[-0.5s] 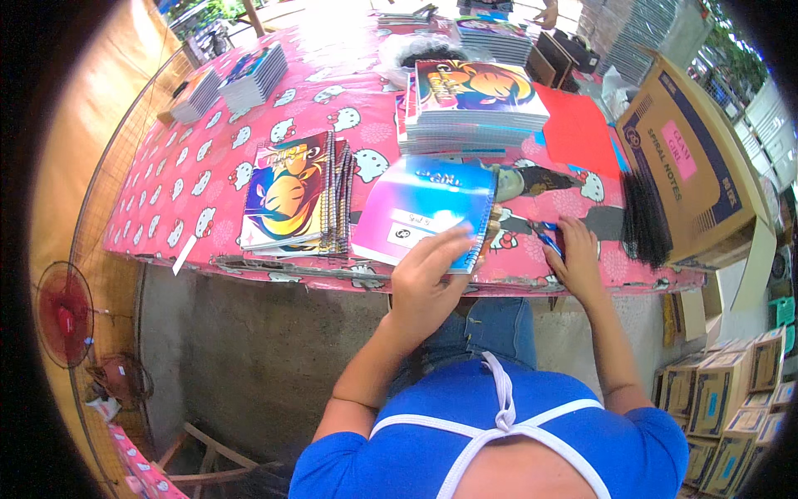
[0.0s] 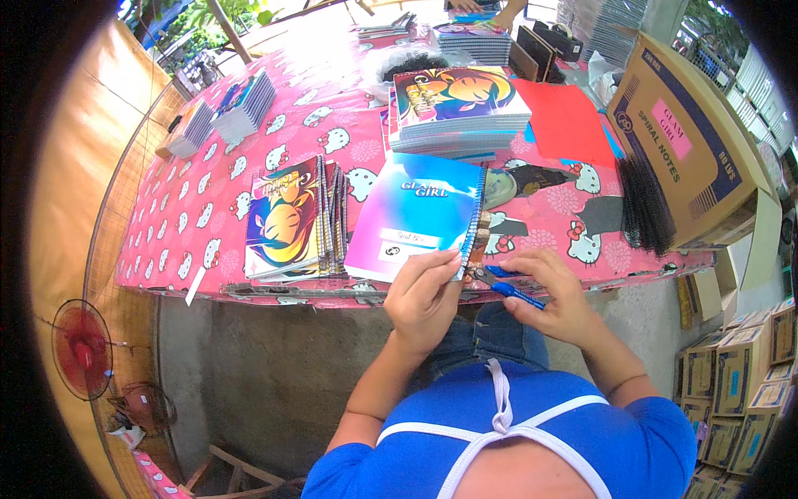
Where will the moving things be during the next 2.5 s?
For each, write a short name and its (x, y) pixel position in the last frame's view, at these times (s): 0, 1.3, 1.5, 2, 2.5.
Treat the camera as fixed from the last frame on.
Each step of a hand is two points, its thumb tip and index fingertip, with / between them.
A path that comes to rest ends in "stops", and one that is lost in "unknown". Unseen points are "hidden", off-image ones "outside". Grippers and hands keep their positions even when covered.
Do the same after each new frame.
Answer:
Glam Girl spiral notebook with blue-pink back cover: (415, 218) (284, 219) stops
blue-handled pliers: (503, 283) (547, 229) stops
left hand: (456, 272)/(457, 260) (237, 267)/(228, 272) (242, 262)/(225, 266) (282, 253)/(263, 247) (339, 234)/(315, 220)
right hand: (510, 305)/(508, 264) (576, 376)/(582, 373) (571, 379)/(579, 378) (541, 293)/(538, 284) (501, 109)/(525, 101)

